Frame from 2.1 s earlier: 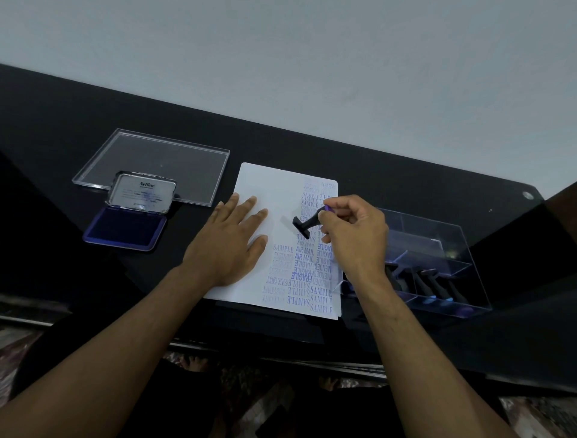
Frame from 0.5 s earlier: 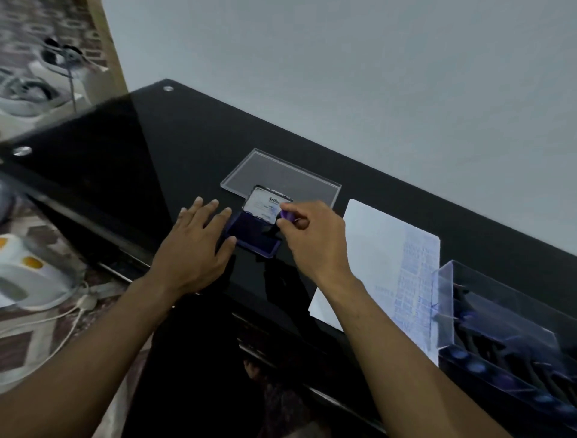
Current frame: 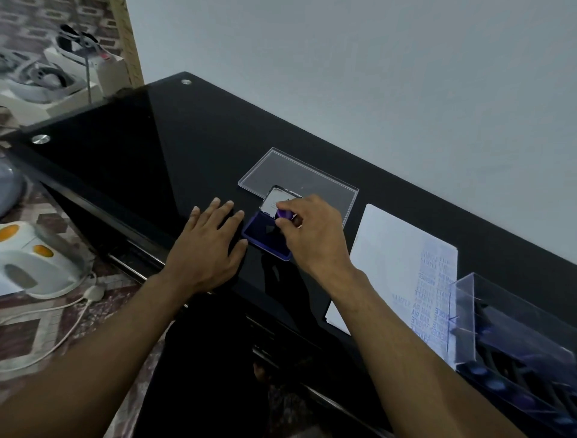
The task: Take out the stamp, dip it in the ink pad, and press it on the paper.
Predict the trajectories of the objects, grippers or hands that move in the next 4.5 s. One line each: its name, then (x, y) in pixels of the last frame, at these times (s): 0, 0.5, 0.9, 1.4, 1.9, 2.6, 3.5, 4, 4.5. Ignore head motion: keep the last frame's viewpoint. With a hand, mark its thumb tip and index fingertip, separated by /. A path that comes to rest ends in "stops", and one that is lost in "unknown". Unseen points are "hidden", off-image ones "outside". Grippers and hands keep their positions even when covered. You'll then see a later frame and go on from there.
black rubber stamp with purple cap: (280, 221) (278, 225) (279, 224) (278, 226) (281, 225) (392, 262) (423, 285) (419, 287) (418, 287)
left hand: (245, 238)/(238, 212) (245, 239)/(238, 214) (245, 238)/(238, 214) (245, 239)/(238, 214) (247, 239)/(240, 212) (340, 256)/(338, 222) (388, 278)/(385, 253) stops
right hand: (282, 214)/(279, 201) (276, 222)/(275, 209) (277, 220)/(275, 206) (276, 223)/(274, 209) (278, 222)/(277, 208) (396, 254)/(396, 241) (425, 277)/(428, 265) (421, 279)/(424, 265) (418, 280)/(422, 265)

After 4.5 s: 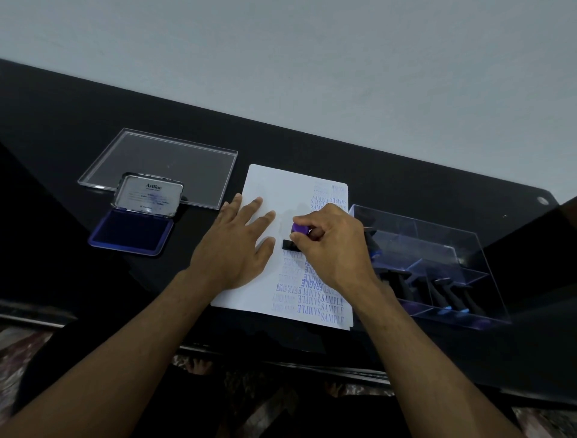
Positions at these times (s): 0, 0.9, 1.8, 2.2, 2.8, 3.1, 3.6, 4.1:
black rubber stamp with purple cap: (297, 237) (296, 236) (305, 226) (323, 223) (321, 224) (321, 226) (250, 215) (133, 209)
left hand: (272, 238)/(271, 211) (272, 238)/(271, 210) (271, 238)/(270, 210) (271, 238)/(270, 212) (271, 237)/(270, 210) (271, 238)/(270, 210) (212, 228)/(207, 192) (99, 241)/(88, 207)
right hand: (294, 230)/(297, 213) (293, 228)/(294, 216) (307, 219)/(309, 207) (333, 215)/(336, 205) (332, 216)/(335, 206) (331, 217)/(334, 207) (256, 206)/(259, 191) (133, 200)/(133, 184)

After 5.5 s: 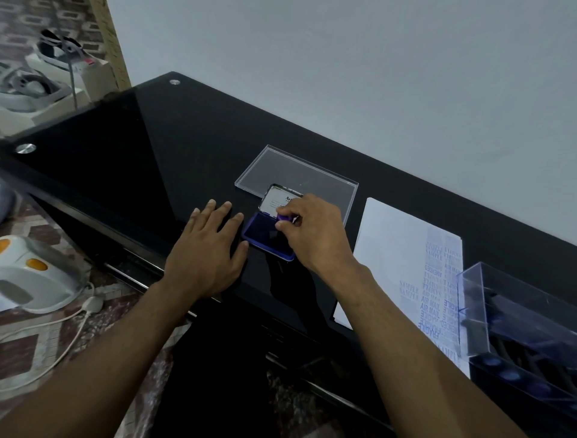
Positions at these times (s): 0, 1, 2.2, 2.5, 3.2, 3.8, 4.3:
black rubber stamp with purple cap: (282, 224) (282, 225) (442, 269) (437, 271) (429, 271) stops
left hand: (246, 240)/(237, 214) (246, 240)/(237, 215) (399, 267)/(396, 234) (394, 272)/(391, 244) stops
right hand: (279, 219)/(279, 209) (280, 220)/(279, 210) (444, 262)/(447, 249) (439, 264)/(443, 250) (430, 265)/(434, 251) (428, 265)/(432, 250) (425, 263)/(427, 252)

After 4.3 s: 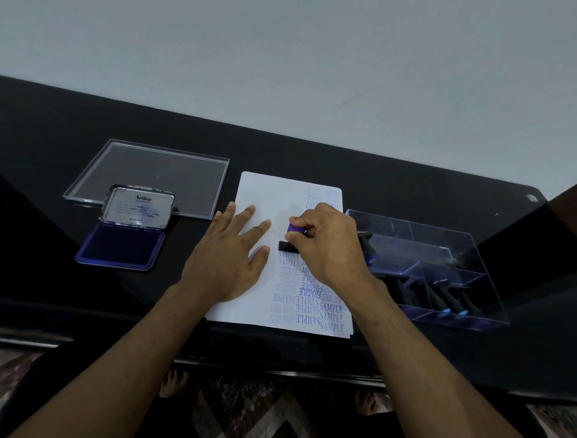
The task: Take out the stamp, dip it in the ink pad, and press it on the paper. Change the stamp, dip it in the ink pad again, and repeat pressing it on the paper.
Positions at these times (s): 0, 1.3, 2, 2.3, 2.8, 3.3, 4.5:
black rubber stamp with purple cap: (292, 237) (292, 237) (292, 237) (311, 223) (318, 228) (329, 225) (439, 253)
left hand: (267, 246)/(267, 218) (265, 247)/(266, 220) (266, 247)/(266, 220) (266, 247)/(266, 219) (265, 247)/(266, 220) (267, 247)/(269, 218) (423, 253)/(412, 227)
right hand: (289, 228)/(292, 216) (289, 227)/(289, 227) (290, 227)/(291, 224) (315, 215)/(320, 203) (330, 217)/(335, 210) (347, 217)/(350, 209) (472, 260)/(467, 250)

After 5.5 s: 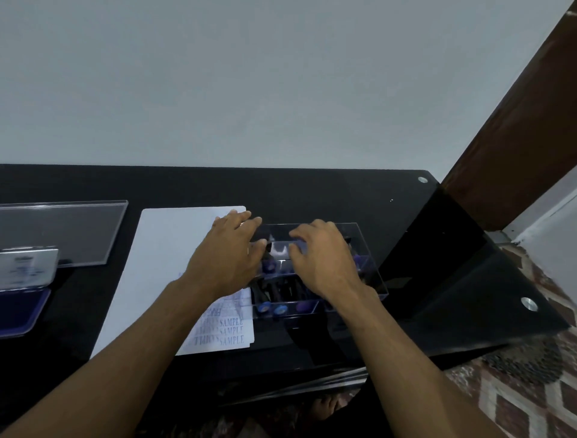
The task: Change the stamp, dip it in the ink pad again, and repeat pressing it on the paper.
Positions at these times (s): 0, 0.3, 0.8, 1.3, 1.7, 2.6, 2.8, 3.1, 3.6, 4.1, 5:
black rubber stamp with blue cap: (269, 258) (269, 258) (258, 254) (270, 246) (233, 236) outside outside outside outside stops
left hand: (262, 237)/(256, 213) (234, 250)/(228, 226) (236, 265)/(233, 247) (235, 265)/(232, 248) (202, 263)/(196, 236) outside outside outside stops
right hand: (292, 241)/(292, 230) (255, 251)/(261, 262) (251, 245)/(267, 267) (269, 242)/(265, 241) (225, 238)/(225, 226) outside outside outside outside outside outside

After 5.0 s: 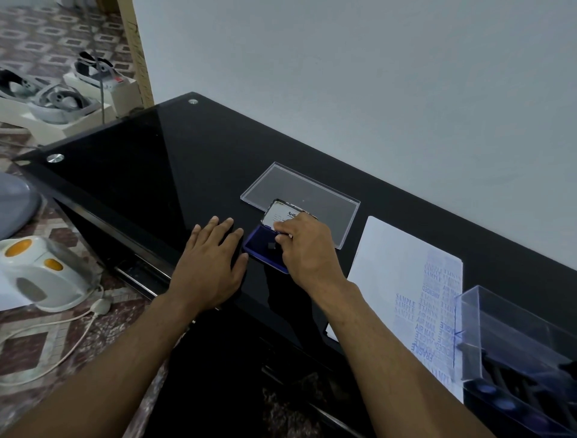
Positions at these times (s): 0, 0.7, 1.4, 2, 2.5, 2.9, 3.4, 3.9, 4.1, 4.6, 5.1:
black rubber stamp with blue cap: (277, 239) (377, 261) (430, 284) (422, 287) (418, 288) (418, 288) (418, 288) (419, 288) (419, 288) (430, 284) (461, 283)
left hand: (246, 253)/(239, 229) (336, 262)/(332, 228) (392, 280)/(392, 251) (387, 283)/(386, 260) stops
right hand: (278, 235)/(276, 225) (381, 257)/(378, 241) (436, 279)/(433, 266) (428, 282)/(425, 268) (425, 282)/(422, 268) (424, 283)/(422, 271) (426, 282)/(422, 272) (424, 282)/(421, 272) (425, 283)/(421, 273) (437, 280)/(436, 268) (474, 285)/(481, 275)

